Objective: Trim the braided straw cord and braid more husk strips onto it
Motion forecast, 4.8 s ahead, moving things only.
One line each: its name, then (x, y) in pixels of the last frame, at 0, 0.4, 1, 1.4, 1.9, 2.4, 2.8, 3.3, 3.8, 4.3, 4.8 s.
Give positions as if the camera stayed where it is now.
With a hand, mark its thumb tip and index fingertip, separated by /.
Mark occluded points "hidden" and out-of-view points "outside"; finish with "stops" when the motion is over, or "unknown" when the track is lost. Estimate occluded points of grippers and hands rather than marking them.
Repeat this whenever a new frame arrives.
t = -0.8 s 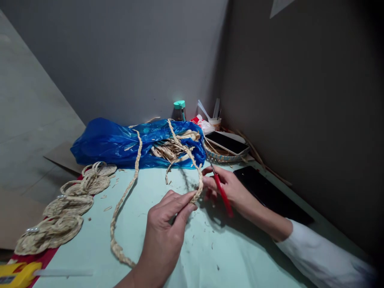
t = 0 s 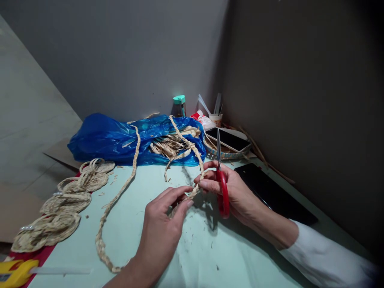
red-handled scissors: (220, 173) (213, 185) (212, 188) (214, 186) (223, 179) (207, 193) (206, 194) (206, 193) (225, 167) (220, 176) (215, 189)
braided straw cord: (193, 193) (191, 194) (190, 195) (191, 194) (185, 190) (174, 190) (184, 202) (185, 199) (193, 192) (197, 197) (178, 186)
left hand: (190, 199)/(193, 192) (187, 196)/(186, 188) (189, 195)/(192, 189) (190, 196)/(195, 205) (182, 190)/(189, 194) (175, 185)/(182, 183) (183, 195)/(193, 192) (185, 196)/(195, 209) (192, 195)/(199, 196) (196, 203)/(196, 205) (181, 188)/(180, 195)
right hand: (201, 182)/(205, 168) (193, 199)/(196, 178) (192, 198)/(202, 184) (196, 193)/(208, 181) (202, 183)/(213, 175) (200, 200)/(200, 181) (209, 198)/(201, 182) (215, 198)/(204, 189) (208, 167)/(208, 164) (201, 181)/(203, 171) (195, 201)/(207, 188)

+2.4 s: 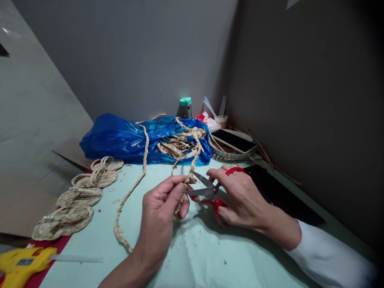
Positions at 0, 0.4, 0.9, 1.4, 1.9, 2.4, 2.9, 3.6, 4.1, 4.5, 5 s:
red-handled scissors: (215, 191) (214, 192) (213, 191) (233, 166) (228, 174) (223, 187) (212, 188) (213, 189) (211, 191) (220, 175) (226, 173)
braided straw cord: (185, 186) (194, 198) (196, 195) (202, 189) (205, 194) (188, 183) (192, 186) (193, 188) (191, 188) (194, 187) (203, 191)
left hand: (186, 181)/(192, 180) (194, 191)/(203, 189) (195, 192)/(205, 204) (201, 192)/(207, 194) (204, 199)/(204, 201) (192, 185)/(190, 191) (194, 190)/(198, 187) (194, 190)/(199, 196) (193, 190)/(198, 197) (193, 190)/(198, 187) (200, 192)/(206, 197)
right hand: (208, 198)/(207, 179) (217, 196)/(208, 181) (222, 196)/(211, 187) (216, 166)/(215, 163) (210, 179)/(210, 170) (204, 197)/(215, 186) (205, 202)/(207, 187) (216, 198)/(211, 188) (215, 199)/(213, 195) (211, 180)/(215, 182) (211, 184)/(210, 167)

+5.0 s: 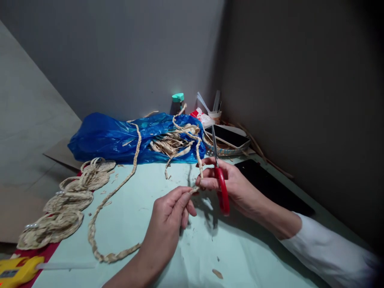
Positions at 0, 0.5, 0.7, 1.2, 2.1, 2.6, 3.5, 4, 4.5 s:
red-handled scissors: (218, 170) (212, 174) (206, 182) (205, 186) (221, 166) (225, 162) (231, 156) (223, 166) (205, 187)
braided straw cord: (194, 190) (183, 183) (179, 182) (185, 192) (191, 188) (191, 190) (198, 195) (184, 183) (182, 189)
left hand: (191, 190)/(198, 195) (184, 186)/(189, 187) (180, 183)/(187, 175) (188, 190)/(198, 201) (193, 191)/(199, 203) (182, 194)/(187, 199) (197, 199)/(208, 200) (186, 185)/(193, 190) (187, 191)/(195, 188)
right hand: (202, 182)/(202, 164) (198, 186)/(201, 175) (196, 197)/(198, 178) (213, 197)/(199, 176) (204, 166)/(206, 166) (208, 166)/(212, 160) (213, 157)/(218, 158) (205, 170)/(212, 166) (209, 196)/(202, 183)

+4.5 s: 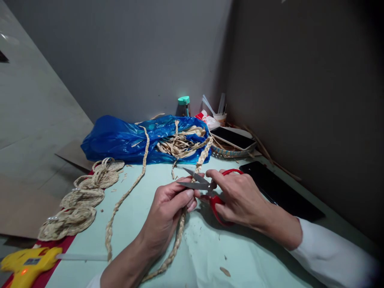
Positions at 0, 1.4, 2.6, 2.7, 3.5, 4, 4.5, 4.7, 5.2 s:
red-handled scissors: (212, 187) (213, 183) (213, 181) (214, 181) (214, 182) (221, 174) (216, 185) stops
braided straw cord: (191, 188) (186, 177) (191, 185) (191, 185) (193, 184) (190, 179) (198, 187) stops
left hand: (196, 190)/(203, 187) (190, 181)/(197, 190) (195, 186)/(200, 183) (194, 186)/(199, 181) (196, 187)/(197, 177) (190, 182)/(195, 173) (200, 191)/(208, 197) (198, 191)/(199, 214) (198, 190)/(207, 189)
right hand: (216, 196)/(209, 183) (208, 189)/(212, 177) (213, 188)/(212, 176) (214, 186)/(212, 176) (219, 188)/(216, 183) (211, 181)/(218, 179) (212, 186)/(214, 180) (222, 189)/(216, 180) (220, 189)/(217, 181)

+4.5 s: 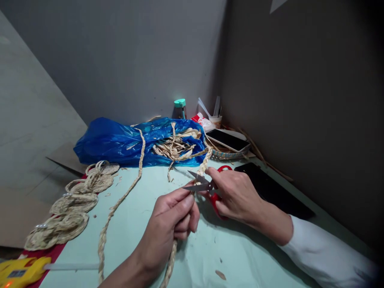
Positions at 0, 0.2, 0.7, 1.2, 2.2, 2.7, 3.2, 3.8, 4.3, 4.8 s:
red-handled scissors: (211, 187) (210, 186) (210, 186) (210, 182) (210, 185) (209, 188) (209, 179) (237, 157) (244, 156) (238, 156)
left hand: (195, 193)/(203, 200) (193, 194)/(194, 217) (193, 193)/(202, 191) (191, 191)/(199, 189) (191, 193)/(201, 196) (192, 194)/(188, 210) (191, 192)/(197, 186) (192, 198)/(199, 195) (192, 193)/(194, 214) (198, 200)/(195, 208)
right hand: (208, 188)/(209, 182) (217, 191)/(211, 181) (216, 191)/(213, 183) (213, 186)/(212, 185) (213, 190)/(213, 184) (210, 192)/(213, 190) (212, 186)/(210, 185) (225, 159)/(222, 161) (230, 164)/(224, 155) (221, 164)/(219, 158)

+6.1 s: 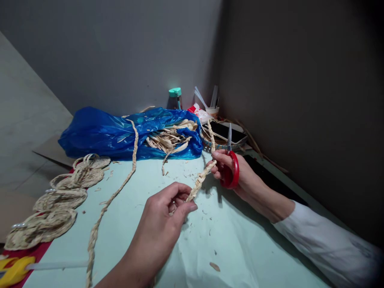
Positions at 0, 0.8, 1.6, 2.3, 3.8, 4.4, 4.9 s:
red-handled scissors: (230, 154) (224, 158) (204, 178) (201, 185) (227, 157) (221, 162) (211, 166)
braided straw cord: (193, 194) (184, 190) (171, 179) (177, 189) (185, 182) (182, 179) (172, 179)
left hand: (196, 202)/(194, 198) (186, 193)/(181, 197) (180, 181)/(174, 186) (182, 188)/(179, 195) (185, 184)/(192, 187) (180, 179)/(185, 185) (173, 175)/(172, 183)
right hand: (211, 152)/(215, 156) (206, 158)/(209, 158) (196, 188)/(203, 185) (202, 193)/(201, 182) (207, 159)/(207, 150) (203, 164)/(208, 153) (198, 175)/(204, 172)

